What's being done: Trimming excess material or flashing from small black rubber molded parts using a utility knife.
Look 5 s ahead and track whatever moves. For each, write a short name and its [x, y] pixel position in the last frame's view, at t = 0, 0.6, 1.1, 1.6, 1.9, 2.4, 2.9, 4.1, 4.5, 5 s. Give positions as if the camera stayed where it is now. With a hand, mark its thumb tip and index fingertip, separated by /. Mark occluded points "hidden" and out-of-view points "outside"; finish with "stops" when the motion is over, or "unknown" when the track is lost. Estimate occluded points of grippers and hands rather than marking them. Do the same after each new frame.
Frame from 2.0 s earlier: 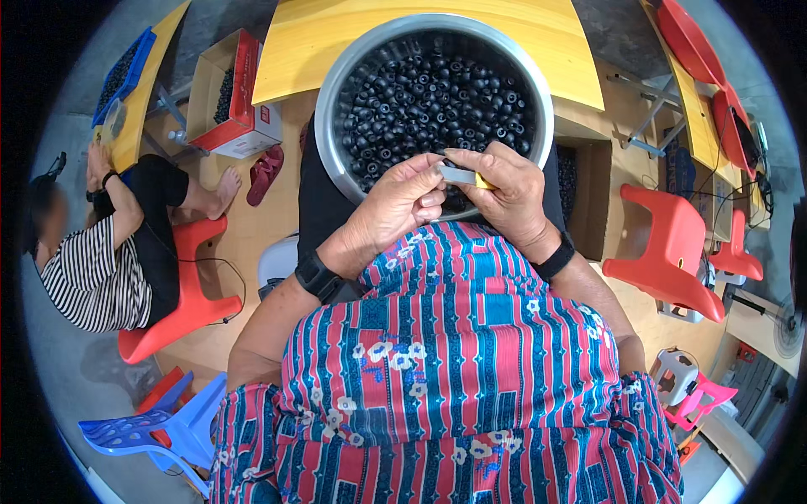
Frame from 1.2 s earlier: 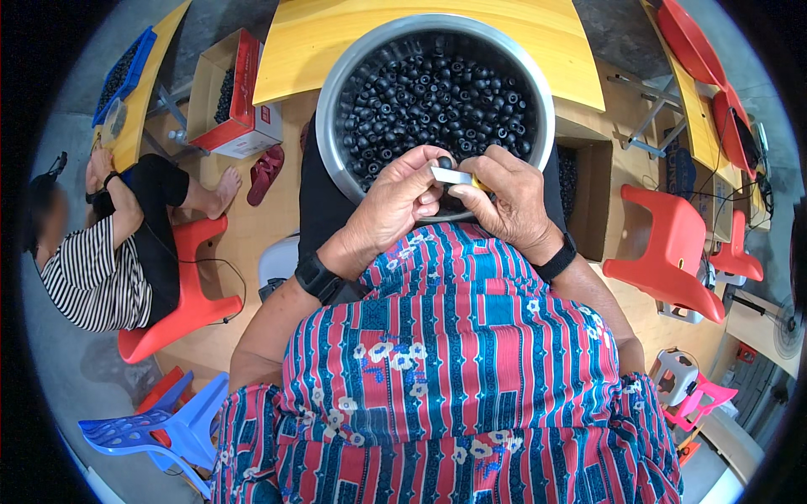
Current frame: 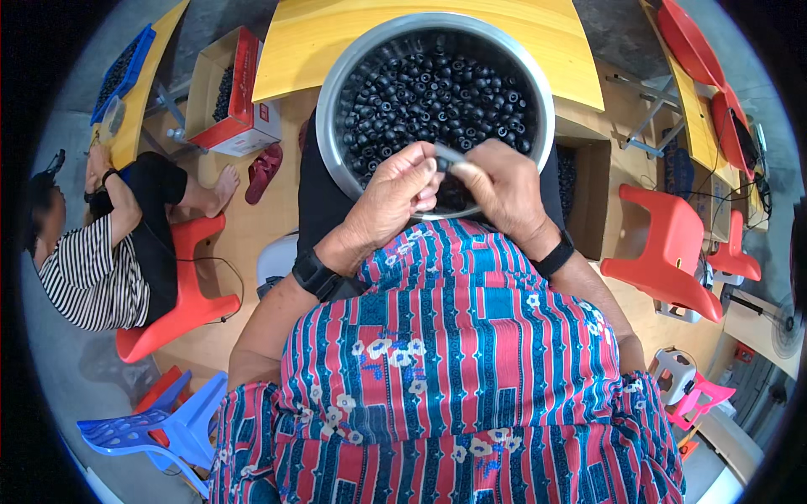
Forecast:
yellow utility knife: [454, 157] [479, 165] [479, 174] [464, 175] [461, 177] [459, 176] [473, 136] [539, 146] stops
handful of small black rubber parts: [441, 165] [450, 166] [449, 164] [441, 161] [442, 162] [442, 163] [441, 165] [406, 160] [434, 152] [447, 145]
left hand: [431, 158]/[447, 163] [436, 161]/[449, 169] [436, 162]/[448, 163] [431, 157]/[448, 159] [431, 156]/[449, 160] [431, 158]/[449, 162] [433, 158]/[450, 170] [404, 143]/[420, 145] [452, 153]/[459, 141] [459, 148]/[461, 136]
right hand: [456, 170]/[466, 166] [452, 179]/[455, 151] [455, 176]/[461, 161] [452, 186]/[462, 175] [449, 188]/[462, 177] [450, 186]/[461, 176] [473, 154]/[480, 153] [505, 137]/[509, 136] [508, 135]/[511, 133] [501, 142]/[503, 138]

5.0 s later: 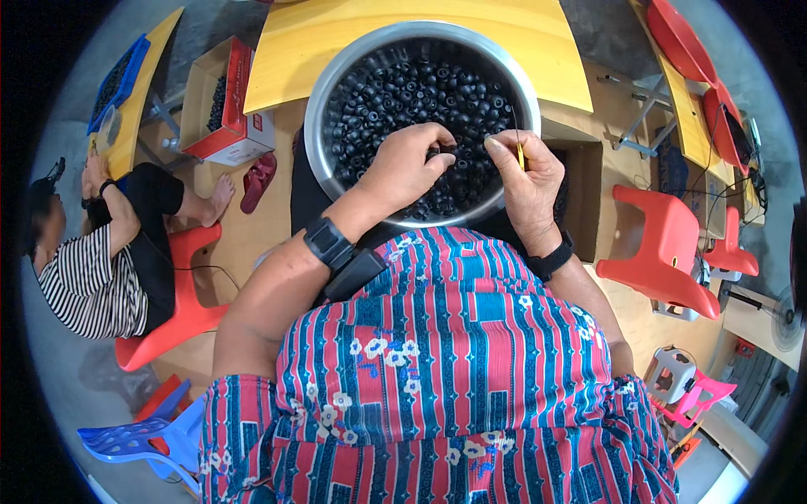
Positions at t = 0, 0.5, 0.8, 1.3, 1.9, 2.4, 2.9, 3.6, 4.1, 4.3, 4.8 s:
yellow utility knife: [520, 151] [468, 172] [464, 174] [469, 172] [464, 173] [446, 172] [439, 181] [438, 180] [468, 168] [448, 182] [472, 180]
handful of small black rubber parts: [435, 152] [432, 185] [433, 188] [431, 186] [432, 185] [421, 184] [419, 184] [419, 187] [422, 179] [418, 187] [404, 173]
left hand: [447, 155]/[449, 143] [424, 169]/[442, 171] [427, 170]/[446, 175] [422, 167]/[444, 175] [422, 169]/[447, 170] [416, 169]/[435, 168] [417, 170]/[431, 169] [415, 169]/[431, 170] [414, 166]/[431, 171] [414, 168]/[434, 166] [391, 153]/[412, 158]
right hand: [488, 148]/[490, 144] [444, 190]/[440, 161] [442, 186]/[438, 167] [443, 183]/[435, 170] [440, 189]/[436, 166] [444, 186]/[449, 171] [440, 192]/[446, 180] [441, 187]/[445, 177] [448, 174]/[442, 153] [439, 189]/[427, 157] [457, 180]/[446, 157]

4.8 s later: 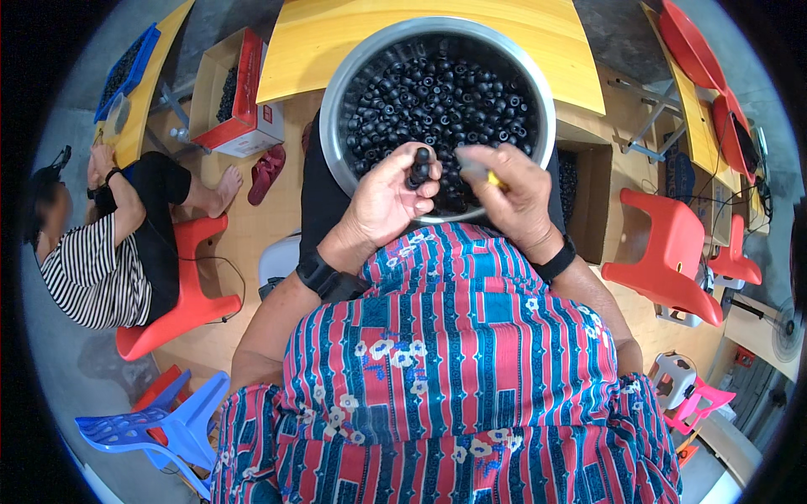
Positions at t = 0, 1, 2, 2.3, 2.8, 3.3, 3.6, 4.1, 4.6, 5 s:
yellow utility knife: [487, 176] [509, 152] [478, 168] [478, 170] [462, 173] [460, 175] [461, 175] [484, 167] [471, 181] [469, 179]
handful of small black rubber parts: [419, 168] hidden [432, 169] [446, 171] [438, 166] stops
left hand: [406, 147]/[427, 153] [423, 145]/[431, 134] [446, 175]/[451, 168] [444, 165]/[451, 174] [431, 161]/[447, 162] [435, 165]/[448, 167] [435, 165]/[448, 169] [434, 165]/[444, 166] [439, 167]/[449, 164] [435, 160]/[447, 160]
right hand: [472, 176]/[462, 153] [488, 151]/[483, 137] [457, 180]/[449, 155] [455, 184]/[451, 157] [457, 186]/[463, 172] [456, 187]/[461, 173] [458, 186]/[463, 175] [460, 174]/[460, 151] [459, 183]/[451, 159] [452, 195]/[467, 176]

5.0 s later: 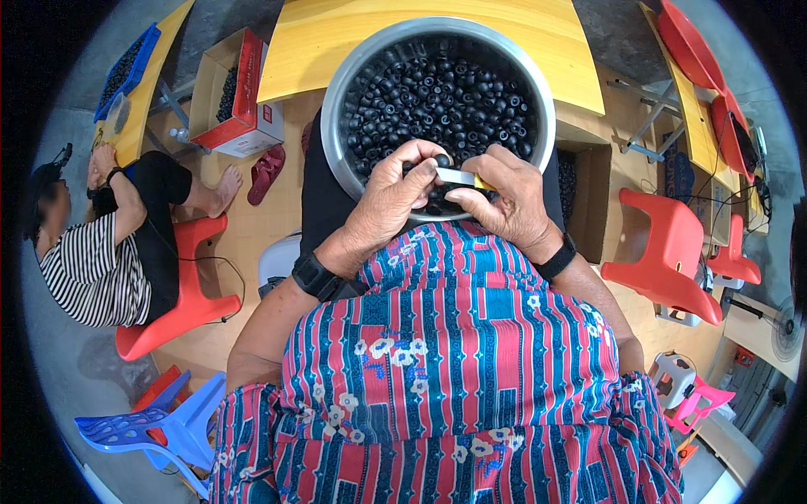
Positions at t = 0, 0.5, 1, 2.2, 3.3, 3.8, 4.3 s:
yellow utility knife: [469, 179] [466, 176] [464, 178] hidden [471, 143] [472, 143] [461, 150]
left hand: [435, 160]/[447, 160] [439, 167]/[448, 164] [439, 168]/[448, 165] [559, 121]/[567, 110] [423, 192]/[428, 180] [426, 190]/[430, 177] [435, 166]/[444, 154]
right hand: [452, 195]/[467, 176] [455, 187]/[467, 171] [454, 187]/[468, 174] [464, 162]/[472, 164] [475, 153]/[480, 159] [477, 152]/[481, 158] [466, 164]/[469, 165]

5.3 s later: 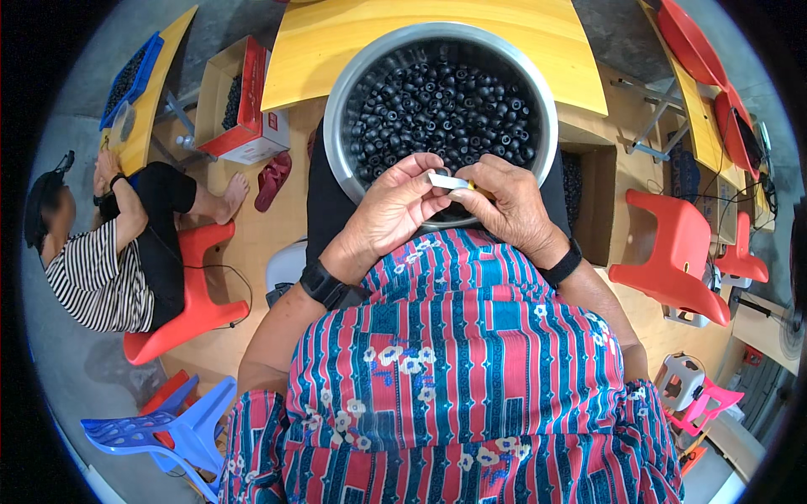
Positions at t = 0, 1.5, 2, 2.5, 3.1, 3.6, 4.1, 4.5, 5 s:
yellow utility knife: [460, 184] [479, 166] [475, 175] [459, 184] [468, 153] [471, 180] [468, 190] [511, 152] [500, 159]
left hand: [426, 176]/[439, 162] [426, 170]/[435, 162] [437, 176]/[455, 177] [431, 173]/[447, 174] [437, 176]/[451, 184] [434, 173]/[454, 175] [436, 177]/[451, 177] [414, 163]/[430, 160] [430, 217]/[442, 208]
right hand: [456, 197]/[460, 180] [458, 184]/[461, 160] [457, 189]/[456, 167] [457, 196]/[464, 183] [474, 171]/[478, 168] [454, 191]/[449, 163] [464, 190]/[455, 168] [486, 158]/[491, 150] [478, 164]/[482, 155]

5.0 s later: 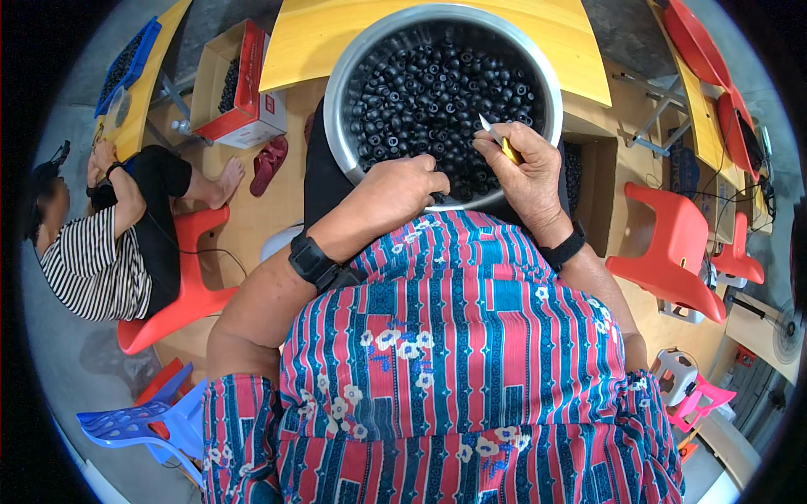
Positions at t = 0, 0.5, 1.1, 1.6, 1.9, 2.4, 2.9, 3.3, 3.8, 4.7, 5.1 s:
yellow utility knife: [501, 142] [499, 143] [477, 157] [481, 150] [454, 164] [455, 162] [469, 127] [479, 150] [455, 172] [454, 164] [474, 131]
handful of small black rubber parts: [430, 159] [420, 160] [445, 165] [439, 162] [435, 159] [437, 160] [442, 165] [439, 158] [428, 163] [436, 158] [429, 162]
left hand: [428, 200]/[440, 190] [437, 168]/[438, 161] [438, 154]/[458, 158] [435, 150]/[446, 162] [431, 151]/[442, 157] [432, 150]/[444, 159] [435, 152]/[447, 164] [431, 147]/[446, 156] [425, 150]/[440, 149] [427, 146]/[444, 158] [424, 149]/[437, 162]
right hand: [479, 146]/[483, 138] [477, 153]/[483, 139] [456, 169]/[455, 146] [463, 164]/[465, 144] [455, 174]/[467, 165] [451, 176]/[464, 164] [470, 151]/[481, 154] [462, 160]/[459, 139] [451, 184]/[438, 147] [450, 177]/[461, 162] [472, 144]/[482, 149]

